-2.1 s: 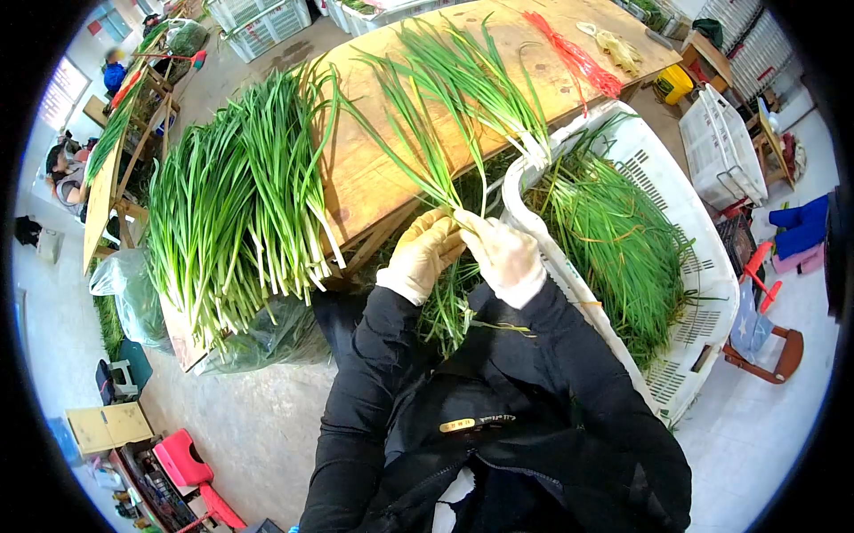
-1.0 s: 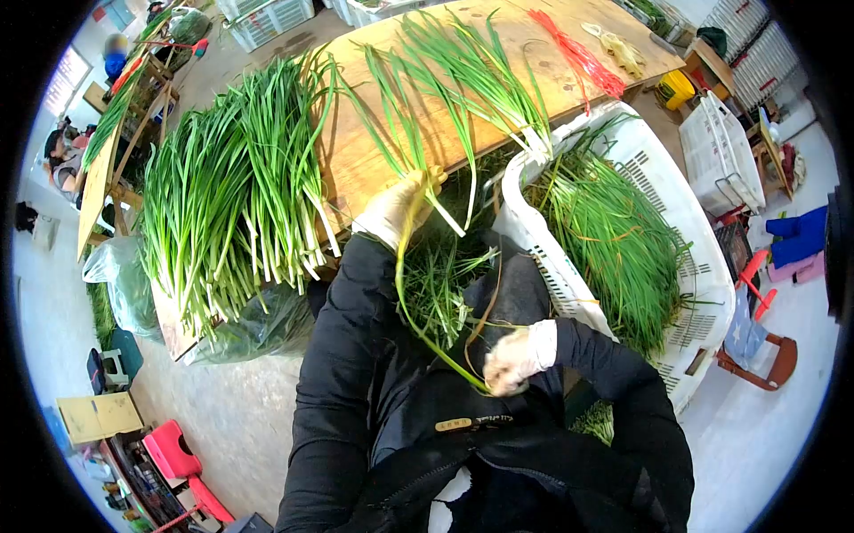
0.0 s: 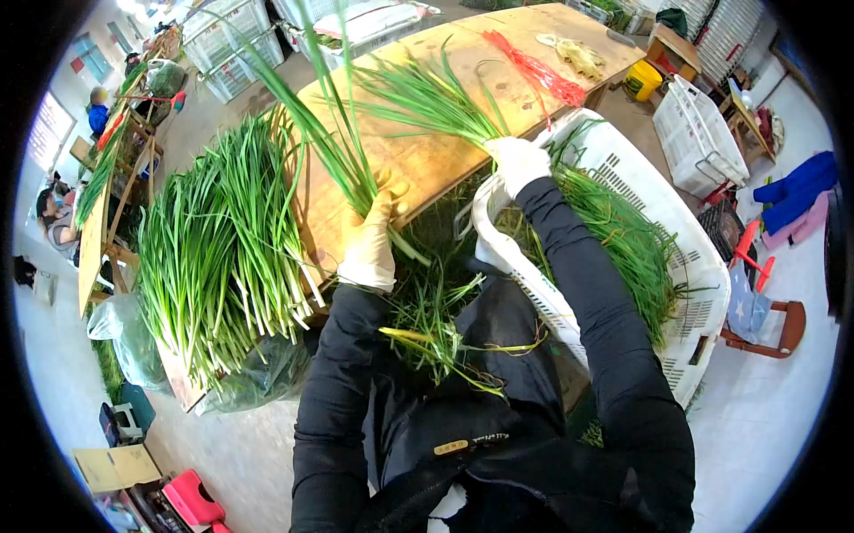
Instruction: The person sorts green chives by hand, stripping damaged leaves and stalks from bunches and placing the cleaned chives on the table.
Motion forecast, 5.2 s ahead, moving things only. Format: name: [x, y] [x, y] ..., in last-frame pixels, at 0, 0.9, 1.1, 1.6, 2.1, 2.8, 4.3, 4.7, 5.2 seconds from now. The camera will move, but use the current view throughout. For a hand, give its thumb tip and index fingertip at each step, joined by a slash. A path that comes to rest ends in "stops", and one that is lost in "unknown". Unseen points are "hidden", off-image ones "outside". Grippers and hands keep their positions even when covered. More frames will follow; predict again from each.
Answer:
small bunch of green chives: [350, 173] [348, 197] [349, 186] [341, 185] [361, 216] [358, 212] [350, 203] [332, 209] [353, 215]
single chive stalk: hidden hidden hidden [461, 75] [402, 202] [400, 233] hidden hidden hidden
single chive stalk: hidden hidden hidden hidden hidden hidden [462, 126] [434, 130] [394, 227]
left hand: [384, 195]/[386, 187] [382, 225]/[388, 218] [383, 216]/[391, 206] [361, 198]/[375, 196] [397, 237]/[399, 228] [398, 237]/[397, 232] [372, 232]/[396, 222] [369, 230]/[378, 219] [393, 236]/[399, 228]
right hand: [494, 152]/[502, 150] [423, 261]/[425, 248] [438, 287]/[442, 284] [528, 98]/[536, 108] [443, 266]/[457, 266] [433, 286]/[445, 288] [506, 166]/[520, 157] [483, 160]/[487, 147] [421, 252]/[414, 245]

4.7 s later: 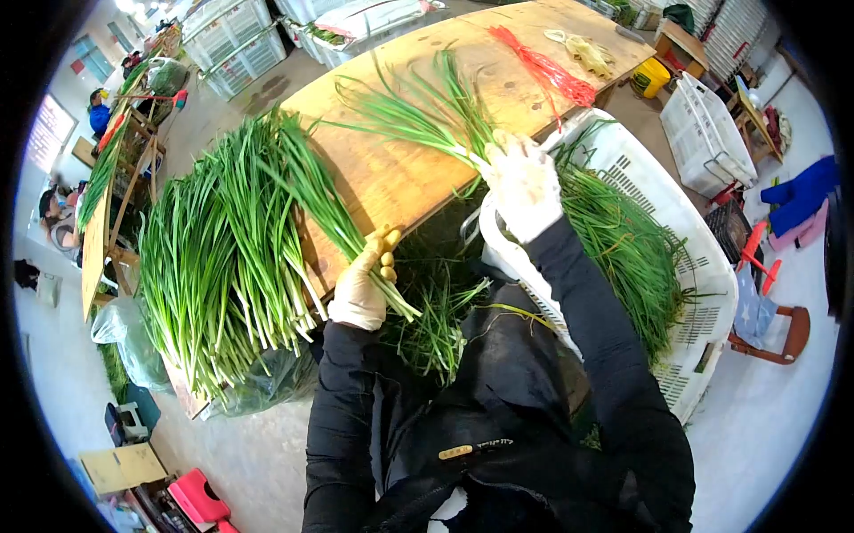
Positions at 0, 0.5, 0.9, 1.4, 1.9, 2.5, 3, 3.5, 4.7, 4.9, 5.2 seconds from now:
small bunch of green chives: [334, 220] [356, 226] [335, 228] [356, 223] [323, 220] [325, 213] [358, 220] [373, 227] [278, 206] [218, 209] [231, 249]
single chive stalk: hidden hidden hidden hidden hidden [488, 118] [488, 118] [488, 118] [430, 161] [418, 188] [403, 239]
single chive stalk: [440, 136] [399, 238] [376, 243] [410, 247] hidden hidden hidden hidden hidden hidden hidden
single chive stalk: hidden hidden hidden hidden [444, 143] [433, 128] [402, 243] [425, 260] hidden hidden hidden
left hand: [372, 242]/[382, 229] [397, 248]/[403, 238] [373, 244]/[377, 232] [400, 247]/[405, 235] [359, 231]/[366, 220] [357, 236]/[371, 227] [399, 247]/[405, 239] [416, 252]/[416, 247] [311, 227]/[301, 216] [242, 249]/[208, 240] [355, 296]/[342, 269]
right hand: [492, 169]/[496, 154] [426, 265]/[419, 257] [495, 321]/[499, 308] [421, 258]/[430, 255] [490, 310]/[497, 307] [486, 152]/[495, 151] [435, 294]/[443, 279] [445, 278]/[443, 277] [464, 211]/[455, 230] [454, 243]/[442, 261] [434, 300]/[422, 314]

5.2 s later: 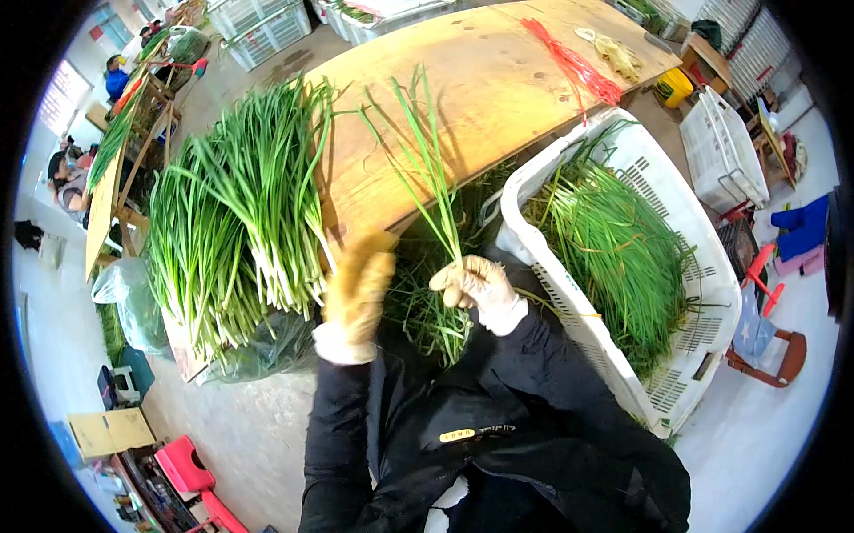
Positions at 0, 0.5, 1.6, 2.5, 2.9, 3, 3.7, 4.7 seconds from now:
single chive stalk: [438, 200] [436, 368] [384, 232] [424, 267] [539, 245] [573, 248] [479, 269] [461, 284]
left hand: [377, 258]/[366, 230] [404, 393]/[402, 398] [410, 259]/[417, 238] [420, 261]/[422, 264] [373, 266]/[378, 260] [390, 287]/[384, 277] [472, 266]/[465, 253] [475, 326]/[477, 329]
right hand: [454, 271]/[440, 285] [471, 333]/[461, 337] [477, 324]/[472, 318] [473, 306]/[475, 308] [587, 299]/[573, 298] [585, 296]/[571, 294] [512, 327]/[507, 327] [494, 347]/[502, 339]

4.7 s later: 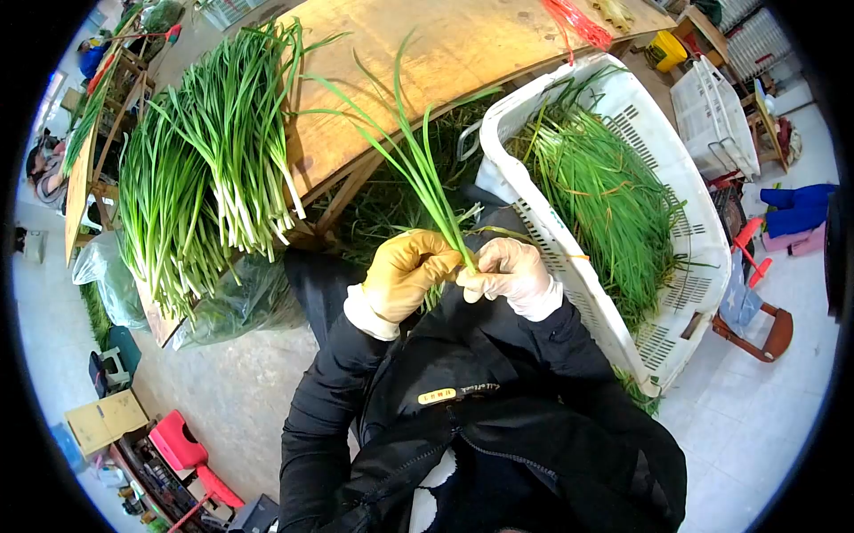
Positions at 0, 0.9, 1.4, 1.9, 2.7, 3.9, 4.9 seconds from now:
single chive stalk: [430, 193] [439, 137] [396, 162] [387, 171] [319, 168] hidden hidden
left hand: [451, 258]/[454, 261] [406, 316]/[411, 309] [391, 240]/[364, 190] [397, 170]/[412, 156] [319, 155]/[340, 136] [285, 158]/[277, 120] [388, 64]/[376, 35]
right hand: [473, 283]/[482, 274] [442, 152]/[418, 165] [419, 198]/[413, 231] [461, 271]/[429, 305] [420, 214]/[414, 212] [548, 159]/[546, 164] [441, 70]/[448, 76]

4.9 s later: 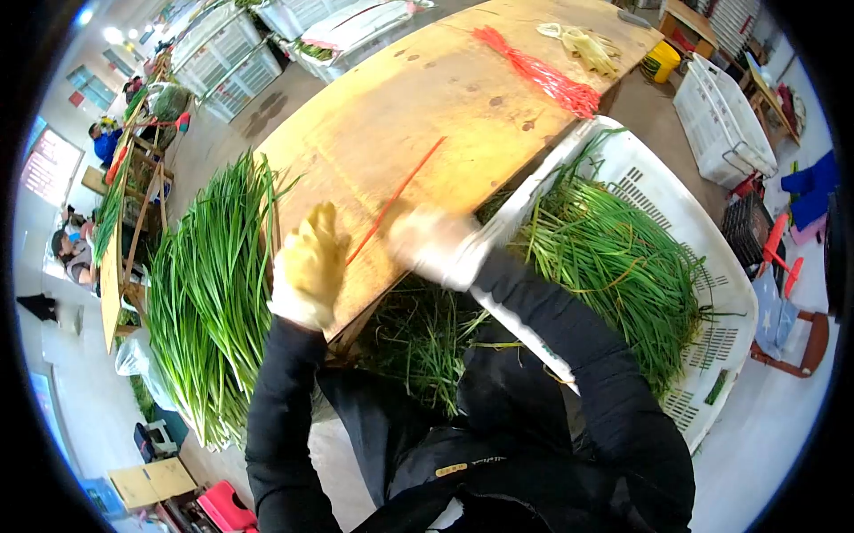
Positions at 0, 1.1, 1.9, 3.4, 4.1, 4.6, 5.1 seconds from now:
red tie string: [398, 195] [370, 228] stops
long green chive leaf: hidden hidden hidden hidden hidden [266, 458] [337, 521]
left hand: [348, 240]/[329, 207] [254, 381]/[208, 366] [253, 365]/[206, 345] [240, 388]/[217, 373] [273, 342]/[287, 336] [276, 334]/[290, 327] [278, 352]/[288, 338]
right hand: [402, 233]/[415, 229] [277, 297]/[289, 299] [265, 345]/[282, 329] [281, 328]/[289, 348] [280, 339]/[303, 335] [357, 475]/[378, 460] [364, 404]/[380, 391]

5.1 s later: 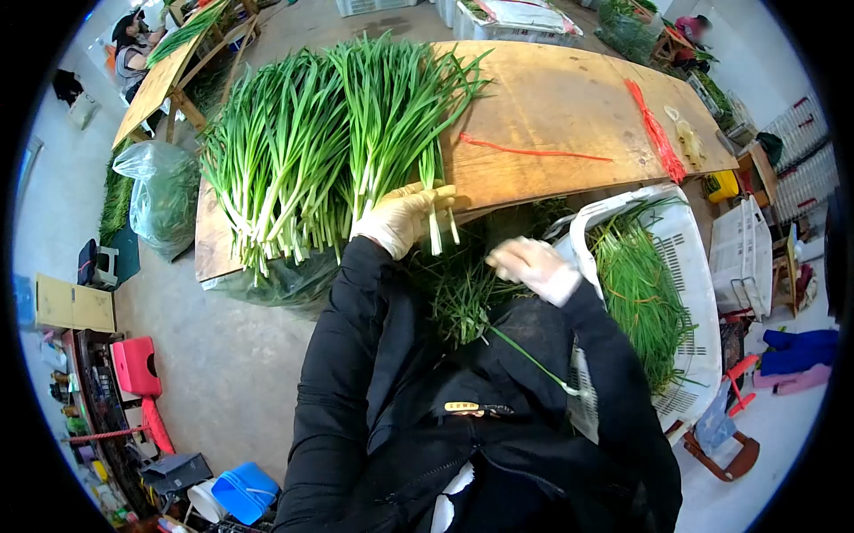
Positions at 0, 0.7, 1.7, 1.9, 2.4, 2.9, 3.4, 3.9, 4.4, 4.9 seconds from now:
red tie string: [534, 152] [534, 152] [534, 152] [535, 147] [528, 127] stops
thick bundle of green chives: [398, 131] [398, 131] [398, 131] [398, 131] [406, 130] [417, 136] [443, 141] [448, 143] [462, 137] [549, 95]
left hand: [430, 189]/[442, 184] [427, 185]/[457, 185] [437, 216]/[415, 191] [396, 211]/[384, 187] [424, 212]/[404, 168] [401, 193]/[386, 144] [418, 206]/[416, 174] [448, 245]/[450, 228] [425, 327]/[445, 284] [430, 189]/[408, 158]
right hand: [498, 269]/[501, 270] [453, 223]/[442, 238] [512, 174]/[510, 161] [523, 151]/[515, 133] [429, 134]/[441, 145] [414, 167]/[424, 167] [458, 160]/[444, 171] [453, 164]/[440, 171] [469, 162]/[453, 166] [558, 107]/[518, 106]

